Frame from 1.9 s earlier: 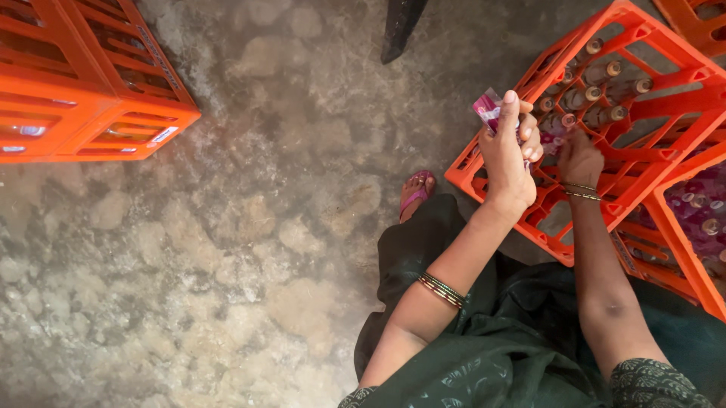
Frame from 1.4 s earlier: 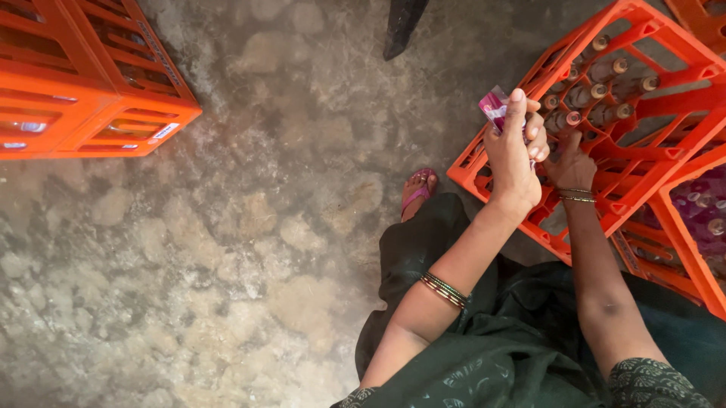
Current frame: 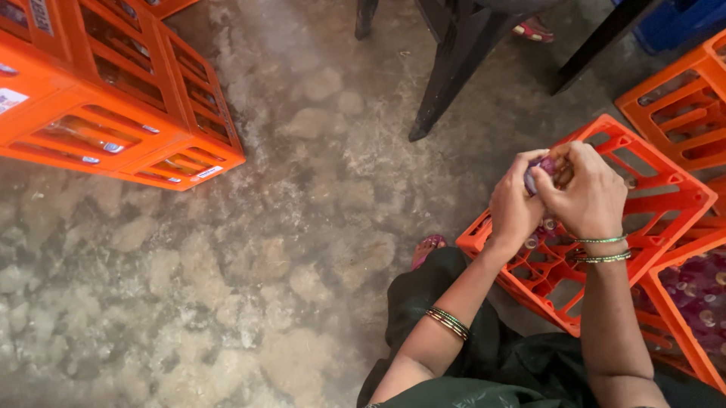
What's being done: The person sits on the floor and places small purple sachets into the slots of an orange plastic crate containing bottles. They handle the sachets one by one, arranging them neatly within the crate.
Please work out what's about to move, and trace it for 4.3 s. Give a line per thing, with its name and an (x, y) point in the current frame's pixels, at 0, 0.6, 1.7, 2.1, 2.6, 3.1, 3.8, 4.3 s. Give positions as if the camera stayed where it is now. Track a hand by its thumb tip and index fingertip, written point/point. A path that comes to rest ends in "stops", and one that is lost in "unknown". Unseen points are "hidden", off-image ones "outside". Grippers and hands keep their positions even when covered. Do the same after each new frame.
stack of purple sachets: (541, 173) (519, 175) (520, 177) (523, 177) (525, 178) (526, 178) (531, 181) (531, 181)
left hand: (553, 176)/(543, 156) (544, 162)/(546, 165) (545, 165)/(545, 167) (546, 167)/(548, 169) (548, 166)/(550, 169) (550, 167)/(552, 169) (554, 170)/(556, 172) (555, 170)/(556, 172)
right hand: (541, 172)/(559, 164) (636, 158)/(655, 158) (535, 177)/(547, 184) (529, 193)/(548, 193) (524, 191)/(541, 188) (527, 184)/(542, 183) (535, 190)/(545, 190) (530, 186)/(540, 188)

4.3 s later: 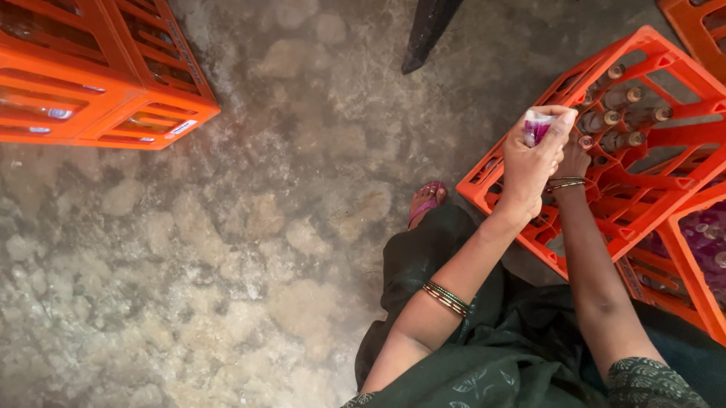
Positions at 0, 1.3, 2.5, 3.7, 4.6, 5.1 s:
stack of purple sachets: (538, 129) (539, 125) (540, 125) (578, 123) (558, 118) (569, 119)
single purple sachet: hidden hidden hidden (608, 112) (616, 153) hidden
left hand: (568, 115)/(569, 117) (569, 114)/(572, 120) (571, 114)/(573, 119) (575, 111)/(578, 100) (549, 106)/(550, 98) (557, 108)/(559, 103)
right hand: (538, 125)/(550, 126) (538, 130)/(547, 131) (539, 131)/(547, 123) (613, 122)/(619, 125) (621, 110)/(661, 109) (617, 100)/(625, 82)

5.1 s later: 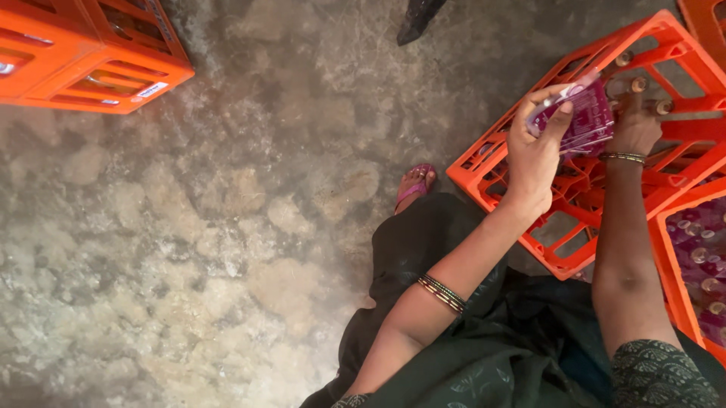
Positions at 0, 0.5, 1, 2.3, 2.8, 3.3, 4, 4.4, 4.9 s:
stack of purple sachets: (579, 116) (582, 116) (585, 115) (596, 116) (600, 115) (602, 115) (605, 115) (586, 108) (621, 87)
left hand: (568, 103)/(570, 96) (570, 106)/(572, 98) (573, 105)/(574, 98) (584, 106)/(586, 105) (587, 108)/(589, 106) (590, 106)/(591, 104) (592, 109)/(594, 106) (573, 102)/(568, 86) (560, 89)/(590, 87)
right hand: (623, 93)/(634, 75) (596, 92)/(611, 93) (599, 106)/(607, 93) (628, 94)/(642, 94) (600, 96)/(607, 99) (600, 105)/(606, 99) (594, 103)/(595, 101) (620, 117)/(632, 115) (602, 92)/(619, 83)

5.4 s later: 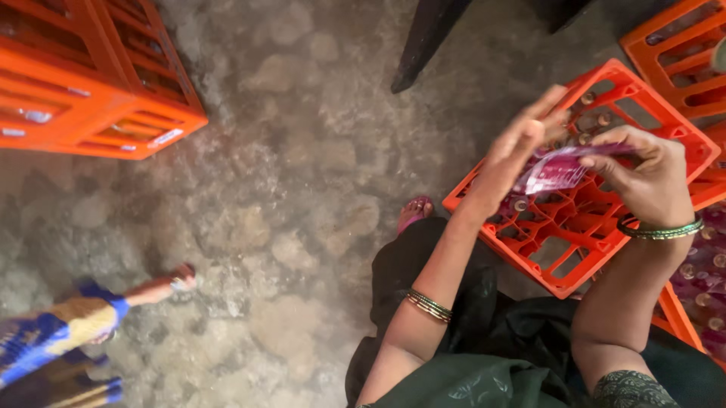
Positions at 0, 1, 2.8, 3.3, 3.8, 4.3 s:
stack of purple sachets: (567, 167) (519, 152) (513, 142) (508, 147) (542, 177) (509, 261)
left hand: (532, 138)/(554, 92) (527, 137)/(533, 118) (528, 129)/(522, 119) (525, 136)/(518, 124) (566, 182)/(564, 172) (500, 252)/(507, 243)
right hand: (584, 157)/(591, 154) (594, 213)/(625, 175) unknown

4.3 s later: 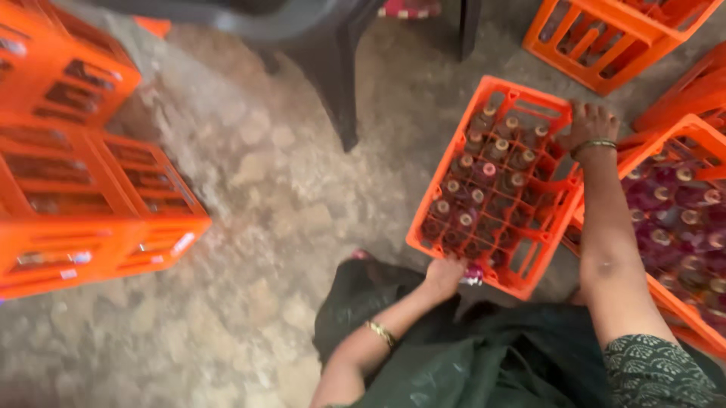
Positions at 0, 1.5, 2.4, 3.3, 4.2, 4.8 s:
stack of purple sachets: (471, 274) (452, 303) (471, 242) (470, 242) (472, 378) outside
orange crate partly filled with bottles: (503, 185) (487, 212) (504, 162) (509, 164) (516, 163) (516, 163)
left hand: (460, 268)/(464, 258) (446, 289)/(456, 288) (464, 231)/(471, 232) (465, 231)/(468, 230) (490, 382)/(505, 377) (524, 406)/(538, 392)
right hand: (546, 131)/(566, 88) (529, 123)/(543, 121) (577, 87)/(589, 68) (564, 255)/(558, 229) (478, 374)/(475, 362) (512, 388)/(507, 380)

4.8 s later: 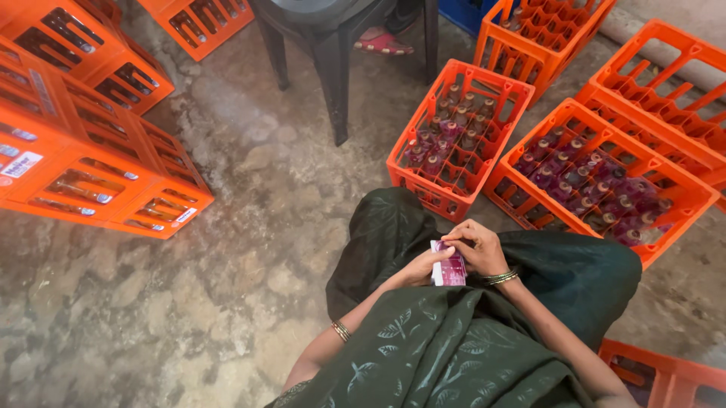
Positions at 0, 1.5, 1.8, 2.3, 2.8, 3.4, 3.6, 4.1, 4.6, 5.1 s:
stack of purple sachets: (448, 264) (449, 227) (445, 218) (449, 221) (414, 202) (410, 128) (419, 121) (402, 114) (412, 116) (431, 111)
single purple sachet: hidden (487, 226) (476, 222) (470, 237) (449, 214) (470, 105) (466, 101) (452, 114) (448, 106) (448, 106)
left hand: (458, 246)/(470, 245) (459, 217)/(463, 216) (451, 213)/(457, 203) (467, 224)/(462, 223) (431, 192)/(427, 193) (407, 107)/(412, 117) (417, 106)/(422, 112) (399, 97)/(407, 104) (409, 102)/(417, 106) (438, 105)/(437, 101)
right hand: (451, 243)/(448, 236) (491, 216)/(493, 220) (483, 211)/(485, 205) (474, 215)/(473, 212) (464, 208)/(463, 206) (481, 111)/(488, 110) (474, 109)/(479, 108) (461, 131)/(467, 126) (456, 129)/(465, 100) (455, 91)/(454, 90)

